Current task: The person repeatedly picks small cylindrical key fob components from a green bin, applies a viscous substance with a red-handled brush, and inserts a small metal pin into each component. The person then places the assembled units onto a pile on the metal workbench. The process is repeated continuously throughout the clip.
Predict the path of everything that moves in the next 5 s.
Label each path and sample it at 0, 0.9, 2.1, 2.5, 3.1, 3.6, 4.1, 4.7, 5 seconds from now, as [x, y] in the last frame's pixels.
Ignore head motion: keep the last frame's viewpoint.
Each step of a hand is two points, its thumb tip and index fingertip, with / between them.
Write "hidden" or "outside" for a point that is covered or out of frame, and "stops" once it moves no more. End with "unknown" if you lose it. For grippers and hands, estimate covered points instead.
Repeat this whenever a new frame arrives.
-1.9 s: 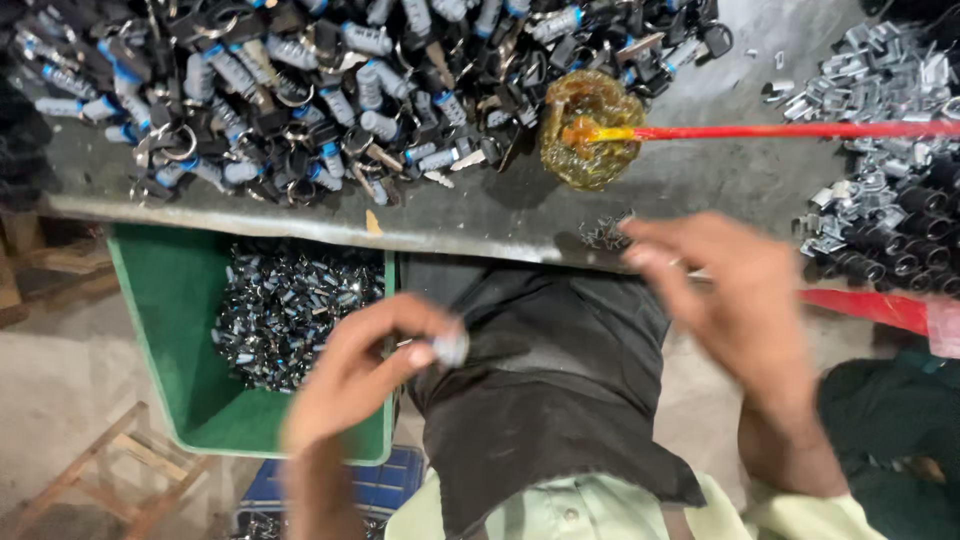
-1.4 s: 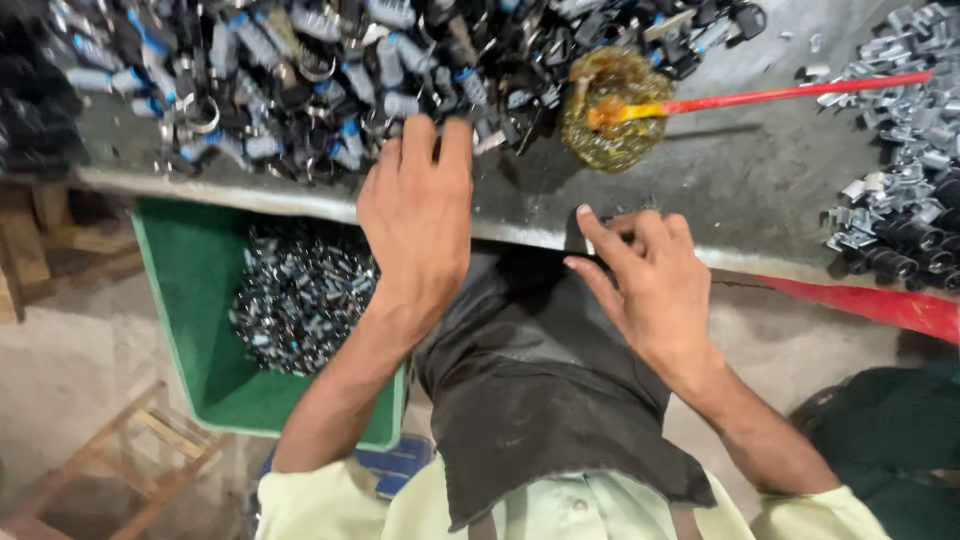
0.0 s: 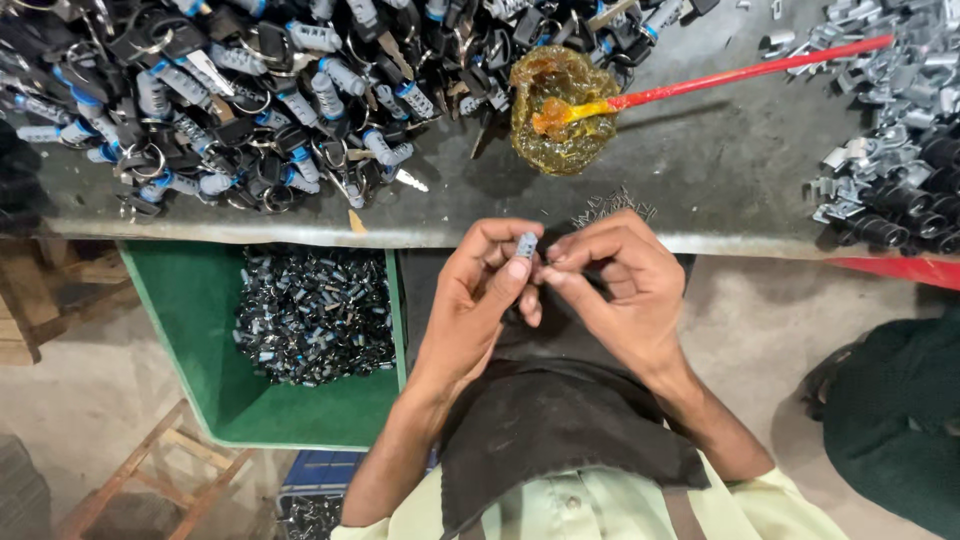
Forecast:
red-handled brush: [717, 79] [717, 79] [717, 79] [717, 79] [717, 79] [717, 79] [717, 79] [741, 131] [744, 132]
grey lock cylinder with keys: [525, 251] [542, 272] [510, 227] hidden hidden hidden hidden hidden hidden
grey lock cylinder with keys: hidden hidden hidden hidden [441, 217] [532, 277] [536, 307] [517, 182] [532, 189]
left hand: [526, 264]/[539, 234] [533, 279]/[555, 259] [481, 237]/[516, 210] [379, 311]/[379, 283] [467, 227]/[479, 205] [525, 292]/[540, 262] [523, 306]/[550, 274] [487, 193]/[510, 180] [496, 205]/[524, 196]
right hand: [556, 269]/[566, 259] [560, 280]/[574, 271] [690, 154]/[672, 162] [568, 261]/[553, 216] [598, 265]/[609, 258] [551, 295]/[563, 277] [600, 284]/[626, 221] [851, 142]/[830, 127] [810, 131]/[793, 110]

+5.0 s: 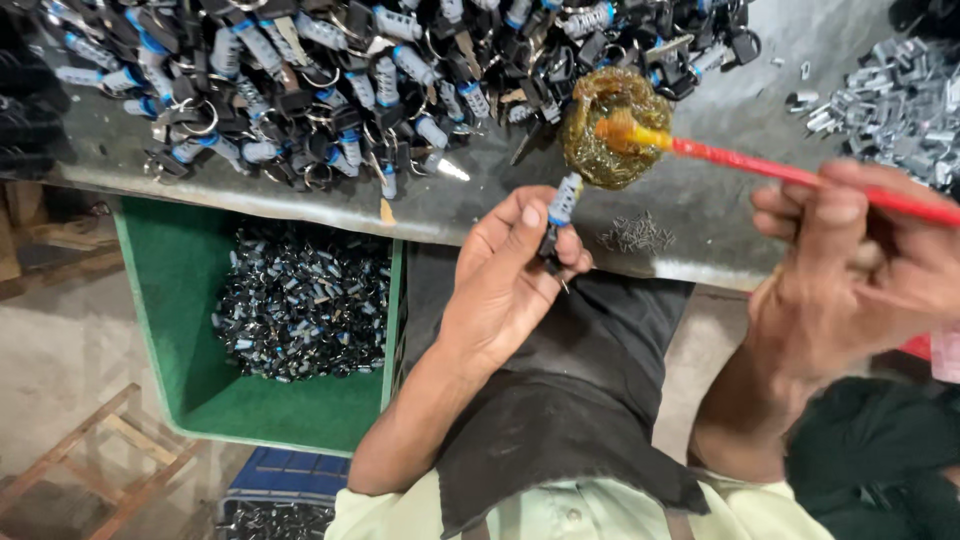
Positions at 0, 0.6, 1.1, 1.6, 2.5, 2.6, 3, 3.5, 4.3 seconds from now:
red-handled brush: [780, 171] [766, 117] [766, 117] [766, 117] [766, 117] [766, 117] [770, 144] [774, 162] [748, 124]
grey lock cylinder with keys: [432, 132] [432, 132] [389, 170] [552, 276] [571, 315] [562, 300] [551, 222] [555, 213] hidden
left hand: [528, 213]/[554, 208] [364, 258]/[349, 225] [412, 170]/[395, 162] [544, 289]/[559, 263] [564, 314]/[593, 299] [548, 308]/[575, 274] [534, 241]/[538, 220] [525, 220]/[551, 208] [470, 118]/[477, 92]
right hand: [834, 179]/[817, 160] [593, 279]/[592, 239] [595, 283]/[600, 266] [571, 296]/[583, 279] [600, 331]/[641, 271] [663, 244]/[705, 188] [780, 170]/[781, 156] [793, 168]/[768, 161] [599, 288]/[603, 253]

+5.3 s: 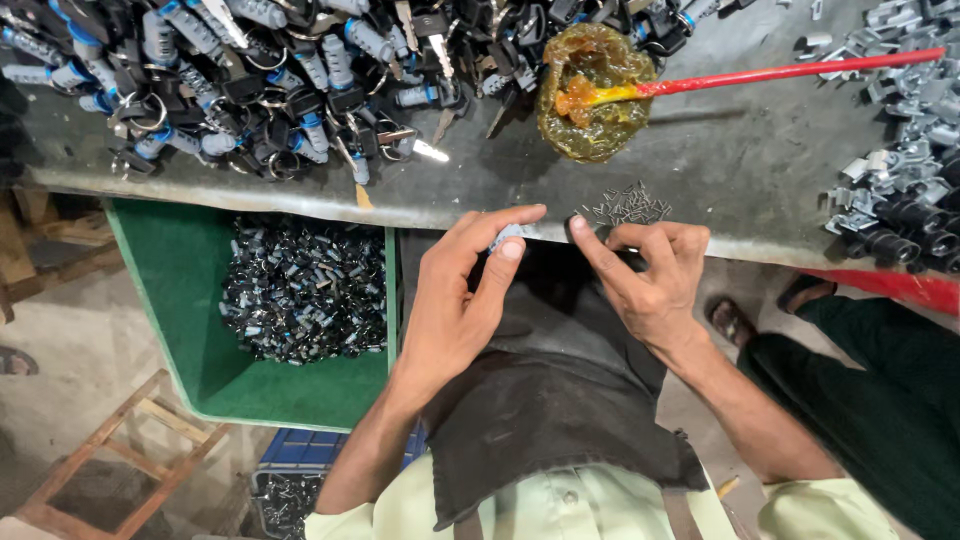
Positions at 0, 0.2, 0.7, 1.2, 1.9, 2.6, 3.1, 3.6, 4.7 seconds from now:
red-handled brush: [753, 75] [753, 75] [753, 75] [753, 75] [766, 118] [761, 80] stops
grey lock cylinder with keys: [507, 237] [512, 238] [528, 245] [545, 269] [534, 204] [416, 290] hidden hidden hidden
grey lock cylinder with keys: [417, 96] [417, 96] [417, 96] [417, 96] [417, 96] [417, 96] [417, 96] [420, 204] [533, 277]
left hand: [517, 239]/[533, 211] [521, 242]/[538, 211] [527, 258]/[545, 231] [532, 282]/[547, 263] [511, 223]/[522, 197] [402, 292]/[440, 231] [426, 139]/[404, 105] [423, 222]/[433, 215] [516, 290]/[544, 258]
right hand: [596, 252]/[574, 226] [594, 254]/[572, 230] [591, 257]/[593, 245] [562, 285]/[572, 268] [819, 144]/[812, 125] [655, 224]/[653, 195] [574, 252]/[576, 207] [563, 264]/[572, 249] [683, 199]/[690, 175]

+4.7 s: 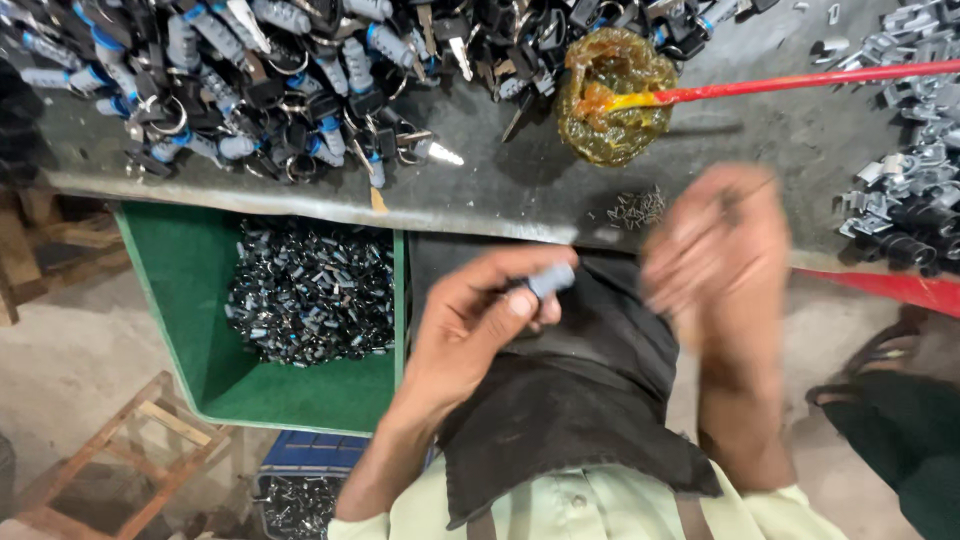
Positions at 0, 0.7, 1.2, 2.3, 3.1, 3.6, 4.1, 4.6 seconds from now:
red-handled brush: [773, 84] [786, 149] [777, 116] [777, 116] [777, 116] [777, 116] [781, 106] [800, 146]
grey lock cylinder with keys: [549, 280] [559, 163] hidden hidden hidden hidden hidden hidden
grey lock cylinder with keys: hidden hidden hidden hidden [512, 214] [558, 282] [549, 215] [568, 160]
left hand: [531, 293]/[558, 261] [524, 187]/[548, 178] [365, 345]/[367, 323] [555, 203]/[545, 183] [509, 223]/[514, 202] [545, 296]/[561, 275] [527, 243]/[523, 216] [534, 178]/[556, 165]
right hand: [699, 203]/[705, 179] [861, 157]/[858, 144] [600, 270]/[599, 230] [627, 240]/[645, 238] [603, 286]/[623, 277] [576, 293]/[587, 280] [835, 96]/[824, 92] [870, 154]/[868, 137]

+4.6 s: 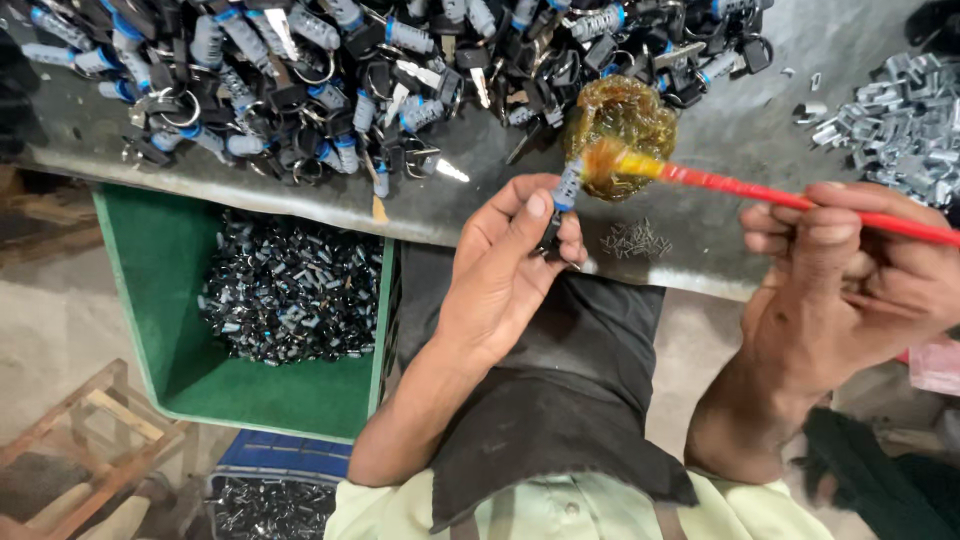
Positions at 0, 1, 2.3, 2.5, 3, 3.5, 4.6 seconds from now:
red-handled brush: [780, 198] [760, 169] [760, 169] [760, 169] [778, 185] [788, 196] [762, 150]
grey lock cylinder with keys: [420, 114] [454, 119] [556, 287] [562, 294] [553, 250] [568, 205] hidden
left hand: [534, 202]/[555, 191] [461, 138]/[456, 110] [537, 299]/[555, 282] [542, 299]/[570, 281] [528, 264]/[533, 241] [532, 218]/[561, 210] [321, 112]/[333, 110]
right hand: [840, 212]/[839, 195] [534, 270]/[528, 241] [573, 300]/[588, 289] [571, 310]/[595, 281] [809, 199]/[808, 190] [812, 197]/[801, 183] [576, 287]/[579, 244]

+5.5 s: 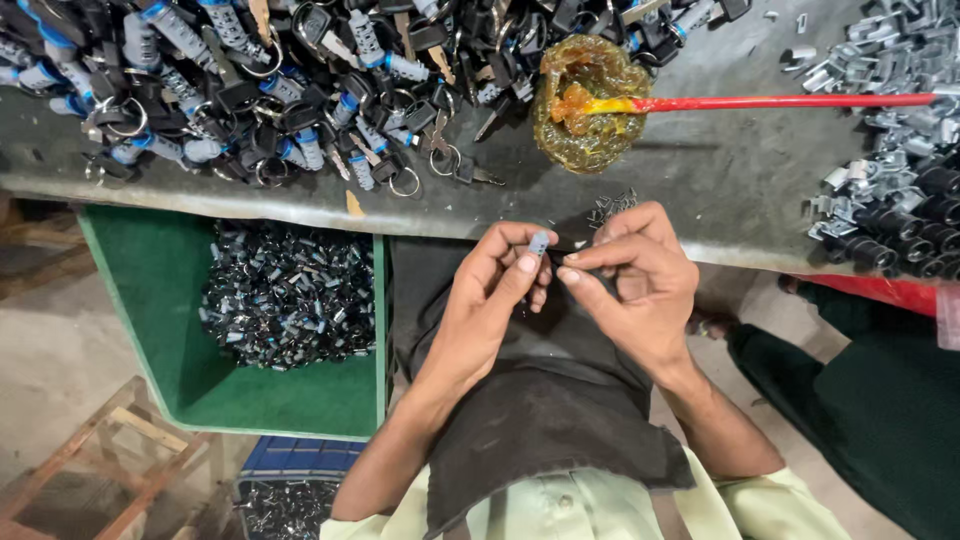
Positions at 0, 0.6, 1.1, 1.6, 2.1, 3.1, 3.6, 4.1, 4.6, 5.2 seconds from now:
red-handled brush: [750, 102] [750, 102] [750, 102] [750, 102] [750, 102] [767, 126] [783, 165] [762, 115] stops
grey lock cylinder with keys: [535, 247] [528, 247] [535, 265] [534, 279] [536, 278] [536, 223] [549, 162] [471, 254] hidden hidden
left hand: [534, 256]/[550, 239] [523, 255]/[539, 232] [527, 273]/[540, 251] [523, 289]/[541, 268] [525, 289]/[544, 268] [510, 242]/[512, 217] [512, 184]/[540, 173] [450, 264]/[488, 222] [386, 115]/[383, 72] [412, 86]/[373, 66]
right hand: [567, 275]/[579, 260] [570, 257]/[569, 253] [547, 285]/[559, 276] [548, 296]/[565, 287] [554, 296]/[568, 285] [785, 116]/[783, 106] [797, 161]/[787, 155] [673, 200]/[661, 174] [578, 255]/[560, 236] [605, 265]/[614, 271]

